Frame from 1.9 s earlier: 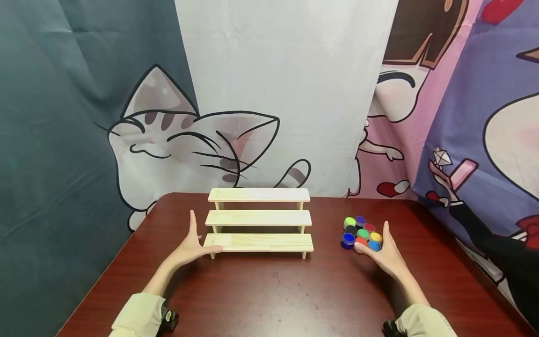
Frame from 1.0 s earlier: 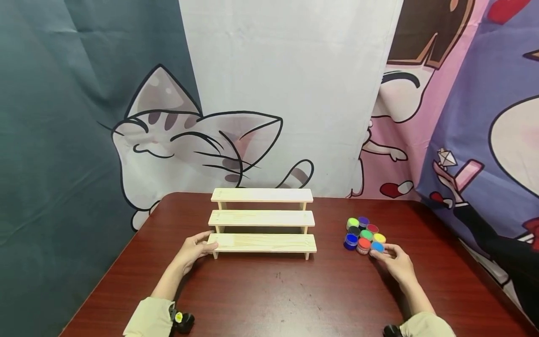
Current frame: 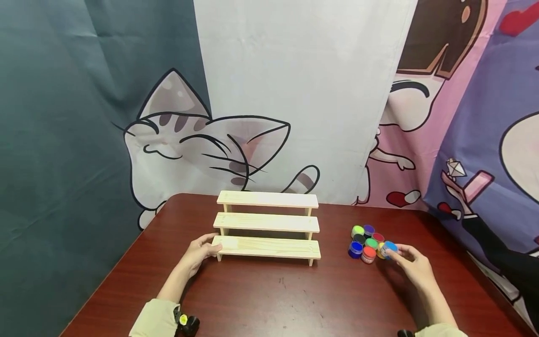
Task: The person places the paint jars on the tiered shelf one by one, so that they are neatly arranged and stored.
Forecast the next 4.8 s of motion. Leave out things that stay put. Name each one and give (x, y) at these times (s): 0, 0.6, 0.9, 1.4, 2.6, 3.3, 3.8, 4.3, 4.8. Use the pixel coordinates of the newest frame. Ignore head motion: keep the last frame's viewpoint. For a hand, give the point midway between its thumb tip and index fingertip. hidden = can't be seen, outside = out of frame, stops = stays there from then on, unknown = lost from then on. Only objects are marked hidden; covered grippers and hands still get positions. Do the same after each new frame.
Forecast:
light blue paint jar: (389, 249) (366, 227) (353, 218) (337, 207) (303, 188) (269, 187) (253, 186) (241, 191) (235, 193)
right hand: (392, 250) (368, 227) (355, 219) (339, 207) (301, 187) (268, 185) (251, 184) (240, 189) (233, 192)

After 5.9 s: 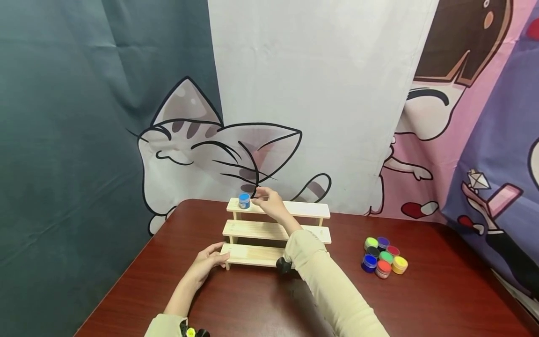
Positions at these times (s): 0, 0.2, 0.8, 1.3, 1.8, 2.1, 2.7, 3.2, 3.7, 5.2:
right hand: (252, 195) (259, 193) (270, 189) (286, 198) (317, 214) (330, 222) (357, 234) (382, 238) (390, 244) (386, 262)

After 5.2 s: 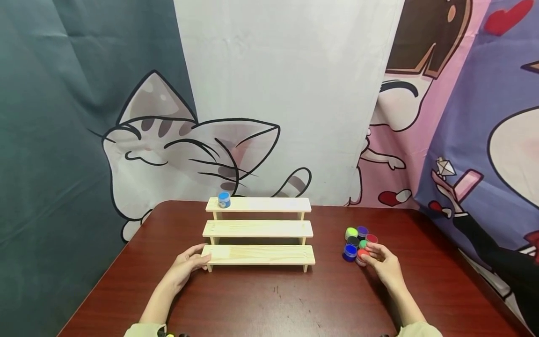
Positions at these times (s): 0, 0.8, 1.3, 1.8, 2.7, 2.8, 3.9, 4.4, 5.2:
bright red paint jar: (363, 256) (361, 258) (361, 258) (363, 255) (362, 242) (360, 240) (327, 214) (308, 205) (286, 198)
right hand: (365, 251) (362, 254) (359, 257) (361, 255) (360, 239) (359, 237) (325, 213) (305, 204) (282, 196)

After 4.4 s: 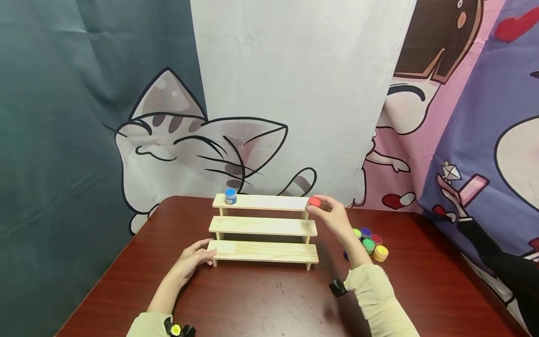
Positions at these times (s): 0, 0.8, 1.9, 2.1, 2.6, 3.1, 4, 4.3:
bright red paint jar: (313, 204) (292, 196) (272, 198) stops
right hand: (310, 203) (288, 194) (268, 195) (269, 195) (267, 197) (268, 195) (287, 195) (294, 199)

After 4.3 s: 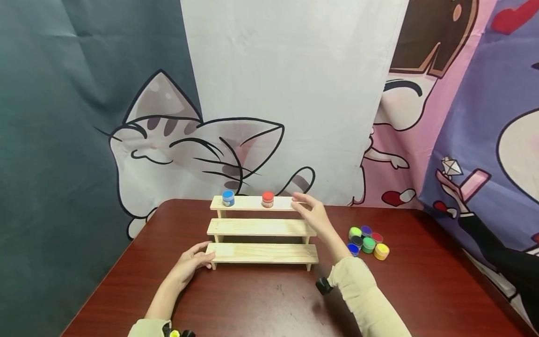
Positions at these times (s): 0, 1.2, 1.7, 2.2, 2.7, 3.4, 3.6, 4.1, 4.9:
right hand: (292, 199) (335, 220) (346, 228) (352, 237) (350, 241) (342, 249) stops

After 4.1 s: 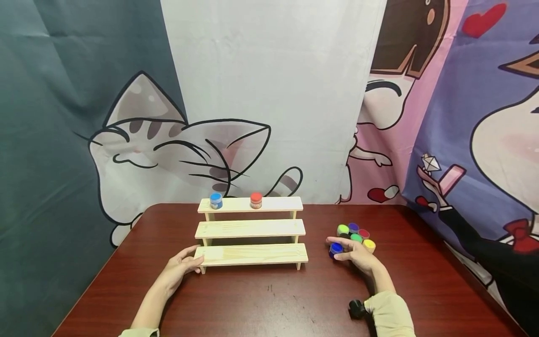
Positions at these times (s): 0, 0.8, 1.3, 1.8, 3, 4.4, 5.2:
dark blue paint jar: (336, 250) (336, 250) (336, 250) (333, 248) (326, 231) (294, 197) (284, 200)
right hand: (331, 249) (332, 248) (332, 248) (330, 244) (321, 225) (289, 193) (280, 197)

